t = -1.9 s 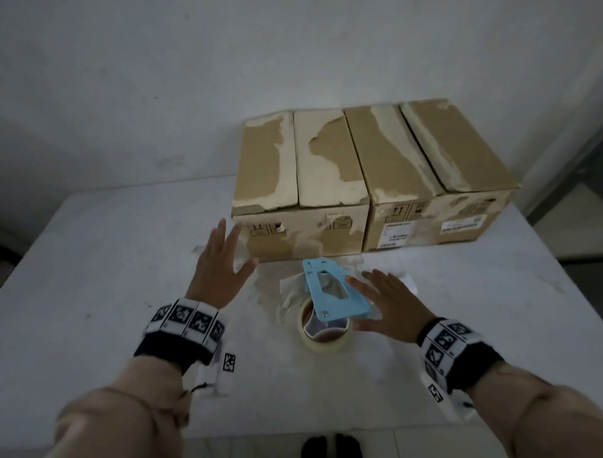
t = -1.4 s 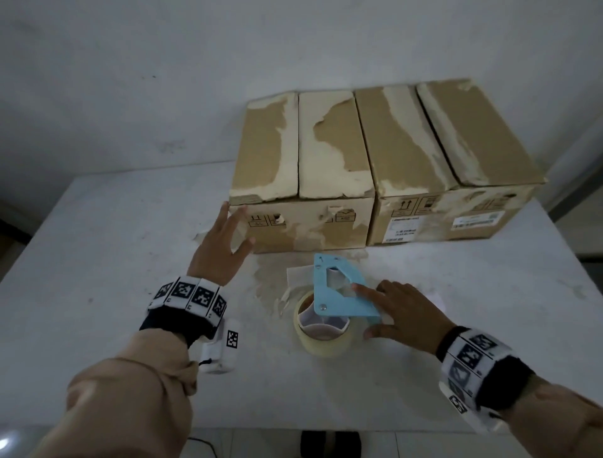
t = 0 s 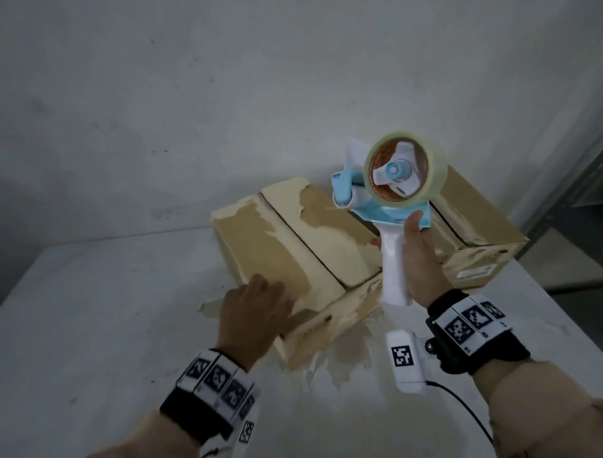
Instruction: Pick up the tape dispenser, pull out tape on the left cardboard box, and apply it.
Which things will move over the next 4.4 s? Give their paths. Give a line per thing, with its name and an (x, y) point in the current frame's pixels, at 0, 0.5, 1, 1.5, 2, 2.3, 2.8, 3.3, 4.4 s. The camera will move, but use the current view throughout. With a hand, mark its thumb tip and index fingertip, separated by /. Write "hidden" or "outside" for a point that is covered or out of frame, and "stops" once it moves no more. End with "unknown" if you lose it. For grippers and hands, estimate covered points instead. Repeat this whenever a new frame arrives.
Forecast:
blue and white tape dispenser: (394, 196) (373, 222) (328, 192) (262, 180) (245, 179) (241, 180) (241, 196) (225, 208) (227, 216)
cardboard box with torn surface patches: (300, 260) (288, 277) (291, 300) (286, 300) stops
left hand: (290, 295)/(278, 303) (234, 240)/(212, 220) (237, 278)/(209, 249) (216, 199)/(230, 218) (221, 211)/(225, 211) (220, 216)/(222, 215) (212, 225)/(212, 229) (209, 238)/(210, 240) (221, 248)/(230, 246)
right hand: (411, 210)/(394, 200) (396, 245)/(385, 228) (365, 206)/(338, 226) (298, 189)/(275, 215) (283, 196)/(269, 207) (276, 202)/(269, 199) (271, 219)/(272, 199) (243, 233)/(262, 210) (246, 243)/(261, 218)

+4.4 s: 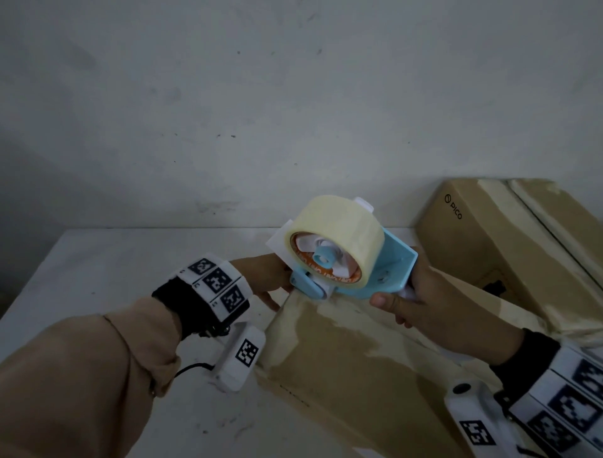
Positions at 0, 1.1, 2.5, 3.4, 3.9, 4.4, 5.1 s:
blue and white tape dispenser: (341, 251) (346, 252) (390, 273) outside outside outside outside
cardboard box with torn surface patches: (377, 359) (377, 359) (416, 383) (392, 349) (420, 369) (423, 360) (469, 385)
left hand: (302, 278)/(308, 271) (303, 301)/(305, 265) (311, 294)/(310, 263) (321, 286)/(296, 269) (483, 387)/(464, 336) (465, 377)/(446, 332) outside/(515, 380)
right hand: (371, 297)/(374, 254) (370, 297)/(375, 251) (415, 315)/(426, 272) outside outside outside outside

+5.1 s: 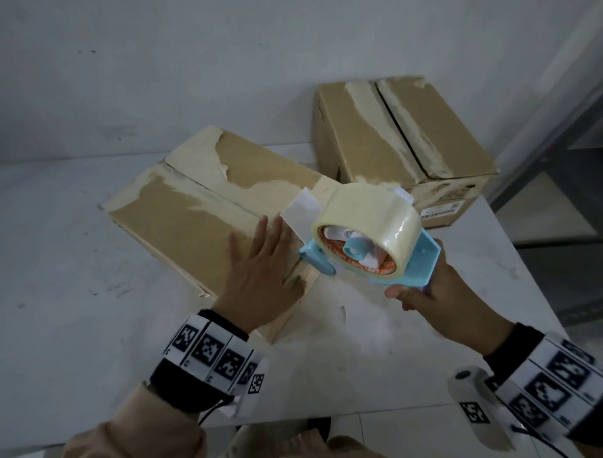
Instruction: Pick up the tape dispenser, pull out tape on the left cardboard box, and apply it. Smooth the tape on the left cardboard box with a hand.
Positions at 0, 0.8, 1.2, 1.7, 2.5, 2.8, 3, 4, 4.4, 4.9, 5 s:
blue and white tape dispenser: (369, 238) (365, 242) (360, 241) (346, 260) (350, 253) (369, 282) (358, 275) (361, 263) stops
cardboard box with torn surface patches: (221, 212) (223, 197) stops
left hand: (306, 280)/(295, 224) (288, 250)/(279, 205) (287, 248)/(291, 217) (287, 247)/(291, 215) (286, 247)/(289, 211) (286, 243)/(277, 204) (253, 231)/(248, 224) (264, 243)/(251, 238) (215, 198)/(214, 179) (201, 175)/(192, 154) (216, 188)/(217, 167)
right hand: (383, 294)/(389, 246) (376, 292)/(394, 247) (371, 286)/(389, 244) (353, 297)/(378, 260) (354, 301)/(381, 267) (379, 319)/(395, 278) (380, 325)/(382, 275) (259, 241)/(269, 225) (253, 250)/(263, 223) (238, 259)/(255, 222) (235, 257)/(255, 221)

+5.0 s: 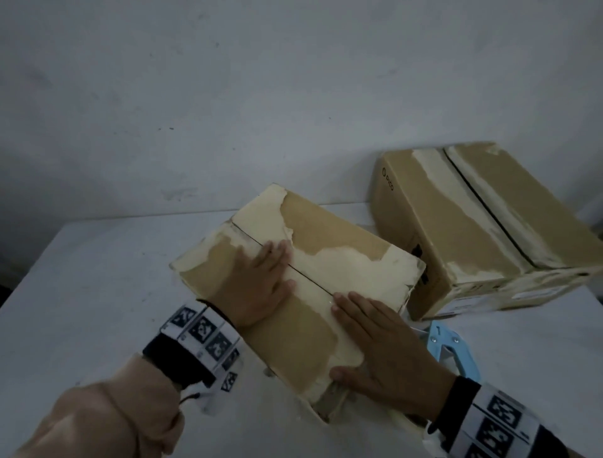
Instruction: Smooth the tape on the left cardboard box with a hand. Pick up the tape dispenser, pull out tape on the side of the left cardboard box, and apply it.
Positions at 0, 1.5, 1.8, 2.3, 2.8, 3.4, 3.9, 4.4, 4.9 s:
blue and white tape dispenser: (449, 354) (449, 354) (449, 354) (449, 354) (449, 354) (449, 354) (449, 354) (449, 354) (437, 383)
cardboard box with torn surface patches: (300, 281) (271, 266) (269, 267) (266, 266) (258, 263) (257, 273) (270, 269) (276, 276) (285, 284)
left hand: (298, 277)/(289, 244) (299, 345)/(310, 327) (315, 324)/(287, 266) (297, 333)/(294, 330) (277, 326)/(274, 310) (258, 342)/(253, 335) (270, 316)/(257, 283) (304, 310)/(288, 272) (309, 325)/(292, 286)
right hand: (326, 365)/(335, 310) (319, 307)/(328, 293) (309, 308)/(320, 295) (303, 317)/(315, 299) (290, 320)/(291, 298) (288, 329)/(285, 304) (279, 362)/(290, 316) (415, 404)/(425, 349) (457, 436)/(473, 367)

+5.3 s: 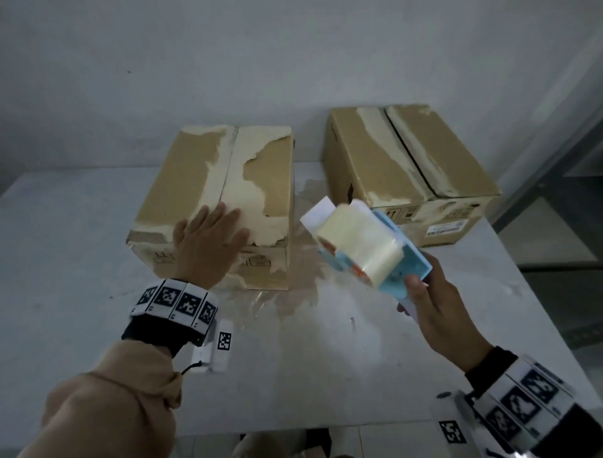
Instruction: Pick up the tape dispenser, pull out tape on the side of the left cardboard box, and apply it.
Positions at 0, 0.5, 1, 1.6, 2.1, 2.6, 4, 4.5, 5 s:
blue and white tape dispenser: (369, 246) (291, 143) (199, 141) (135, 141) (120, 154) (107, 174) (105, 179) (99, 172) (171, 185)
cardboard box with torn surface patches: (222, 198) (185, 209) (185, 209) (185, 209) (185, 209) (185, 209) (180, 198) (191, 198) (197, 202)
left hand: (247, 230)/(238, 208) (224, 190)/(241, 209) (186, 193)/(193, 201) (145, 205)/(145, 207) (128, 212)/(131, 221) (119, 224)/(122, 232) (136, 235)/(143, 236) (126, 223)/(134, 225) (133, 207)/(135, 208)
right hand: (416, 282)/(402, 250) (317, 178)/(331, 164) (246, 176)/(259, 157) (208, 174)/(218, 135) (197, 186)/(203, 152) (167, 203)/(193, 167) (154, 208)/(179, 172) (146, 208)/(170, 172) (213, 223)/(225, 183)

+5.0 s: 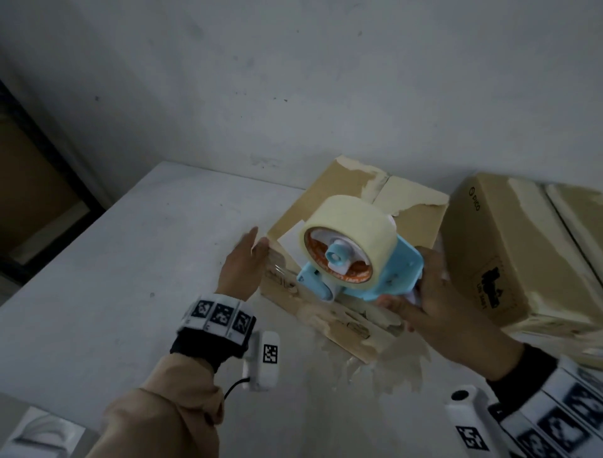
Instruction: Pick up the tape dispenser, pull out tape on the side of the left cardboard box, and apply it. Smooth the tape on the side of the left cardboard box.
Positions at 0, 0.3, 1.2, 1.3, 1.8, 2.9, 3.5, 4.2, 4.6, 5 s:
blue and white tape dispenser: (353, 251) (358, 254) (527, 358) (533, 364) (495, 361) (431, 373) (416, 358) stops
cardboard box with torn surface patches: (356, 264) (358, 264) (359, 254) (360, 253) (357, 251) (348, 246) (344, 243) stops
left hand: (270, 236)/(264, 233) (285, 257)/(275, 229) (296, 256)/(274, 231) (296, 256)/(275, 231) (296, 255)/(274, 231) (306, 260)/(295, 225) (303, 268)/(312, 235) (313, 278)/(317, 259) (286, 263)/(299, 243) (259, 256)/(268, 232)
right hand: (374, 297)/(393, 254) (380, 299)/(394, 253) (572, 425)/(554, 342) (571, 430)/(573, 355) (512, 417)/(533, 372) (443, 378)/(453, 350) (385, 347)/(431, 319) (331, 287)/(353, 274) (368, 314)/(382, 289) (372, 323)/(394, 321)

